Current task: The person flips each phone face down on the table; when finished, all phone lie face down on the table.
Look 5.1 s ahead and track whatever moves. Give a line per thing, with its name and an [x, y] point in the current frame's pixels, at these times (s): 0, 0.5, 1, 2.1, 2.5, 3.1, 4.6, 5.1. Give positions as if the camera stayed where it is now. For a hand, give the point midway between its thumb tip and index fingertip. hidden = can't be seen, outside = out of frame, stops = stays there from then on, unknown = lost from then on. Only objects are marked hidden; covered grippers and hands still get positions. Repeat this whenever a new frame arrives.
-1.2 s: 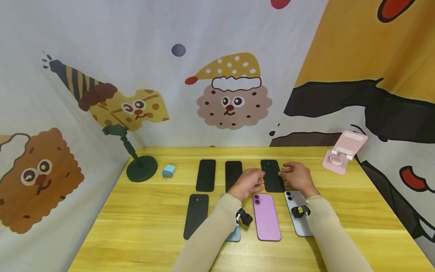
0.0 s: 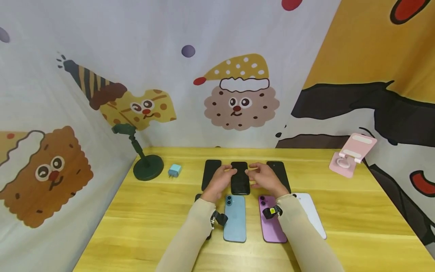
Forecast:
black smartphone: [240, 178] [240, 176] [239, 175] [244, 170] [246, 171] [247, 175] stops
left hand: [235, 168] [234, 165] [236, 167] [237, 168] [239, 166] [241, 168] [223, 166] [204, 168]
right hand: [249, 168] [247, 171] [245, 171] [249, 166] [253, 166] [256, 171] [242, 167] [223, 169]

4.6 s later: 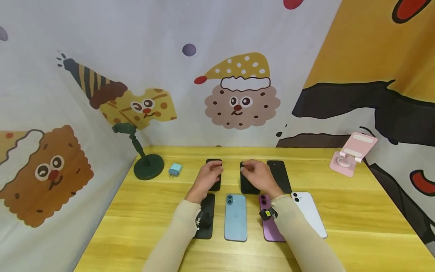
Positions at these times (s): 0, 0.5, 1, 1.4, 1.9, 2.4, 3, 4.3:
black smartphone: [213, 175] [213, 175] [211, 174] [209, 175] [212, 173] [214, 173] [220, 173] [220, 169]
left hand: [223, 165] [204, 168] [202, 170] [202, 171] [207, 168] [215, 167] [225, 170] [213, 167]
right hand: [243, 166] [224, 168] [220, 170] [219, 171] [218, 171] [219, 168] [223, 168] [229, 164]

